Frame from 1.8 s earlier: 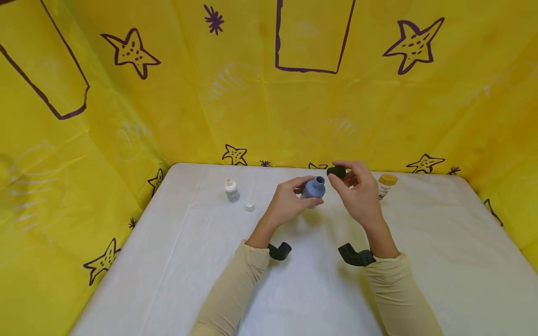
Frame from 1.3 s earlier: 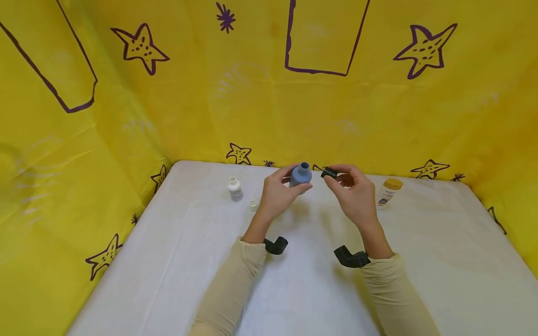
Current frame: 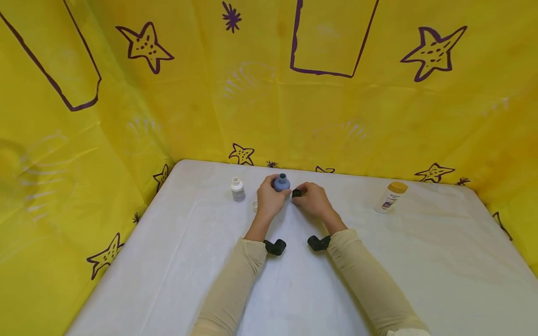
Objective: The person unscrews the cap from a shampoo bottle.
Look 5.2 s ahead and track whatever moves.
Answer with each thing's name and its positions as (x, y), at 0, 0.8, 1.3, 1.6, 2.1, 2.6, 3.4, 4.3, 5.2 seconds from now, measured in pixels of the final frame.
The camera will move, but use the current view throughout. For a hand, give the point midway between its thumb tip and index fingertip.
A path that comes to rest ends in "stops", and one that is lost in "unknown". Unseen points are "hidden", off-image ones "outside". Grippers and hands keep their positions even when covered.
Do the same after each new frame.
white shampoo bottle: (389, 200) (389, 200) (389, 200) (389, 200) (389, 200) (389, 200) (391, 197) (381, 201) (364, 207)
yellow shampoo cap: (398, 187) (398, 187) (398, 187) (398, 187) (398, 187) (398, 187) hidden (388, 187) (371, 191)
left hand: (281, 183) (279, 176) (289, 167) (316, 170) (358, 174) (387, 185) (397, 196) (388, 196) (372, 206)
right hand: (293, 195) (298, 192) (340, 183) (369, 173) (407, 170) (404, 174) (393, 184) (382, 184) (363, 190)

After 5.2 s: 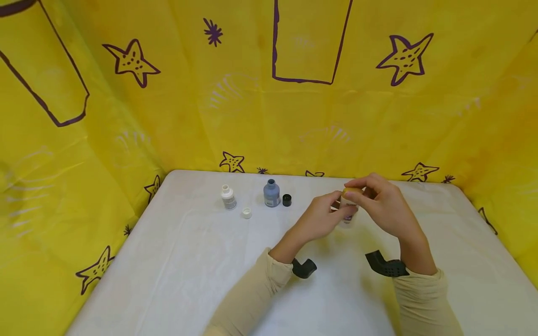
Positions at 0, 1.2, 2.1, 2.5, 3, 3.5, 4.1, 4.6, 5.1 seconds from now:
white shampoo bottle: (348, 209) (325, 206) (326, 215) (320, 202) stops
yellow shampoo cap: (351, 193) (331, 192) (329, 200) (330, 188) (331, 189) (331, 192) (331, 191) (335, 194) (330, 189)
left hand: (354, 208) (330, 207) (331, 209) (328, 198) (328, 201) (329, 205) (328, 207) (332, 209) (328, 205)
right hand: (344, 193) (327, 193) (328, 198) (328, 191) (325, 190) (326, 194) (328, 194) (329, 197) (329, 192)

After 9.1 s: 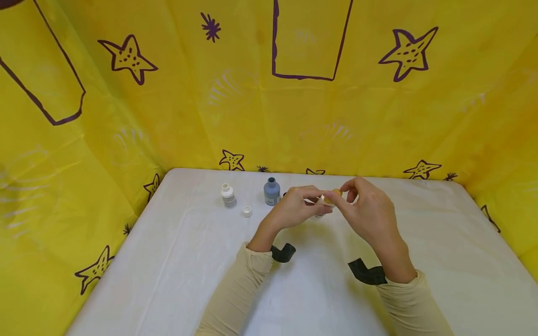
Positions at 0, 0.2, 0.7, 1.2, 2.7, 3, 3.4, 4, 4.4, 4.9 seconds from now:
right hand: (334, 196) (334, 198) (329, 196) (333, 200) (327, 193) (330, 200) (330, 199) (327, 201) (325, 203) (333, 194)

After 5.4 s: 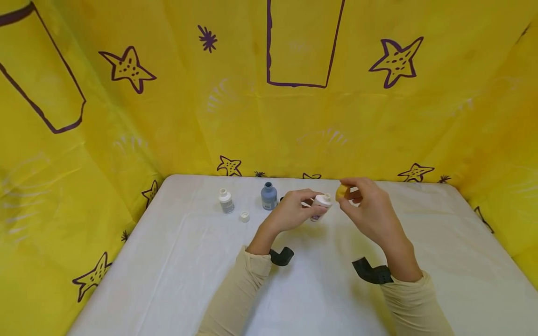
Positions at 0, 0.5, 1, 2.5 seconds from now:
white shampoo bottle: (320, 206) (322, 197) (324, 187) (332, 191)
yellow shampoo cap: (342, 192) (347, 188) (359, 193) (365, 209)
left hand: (326, 206) (326, 194) (327, 184) (335, 188)
right hand: (339, 192) (345, 186) (353, 191) (359, 213)

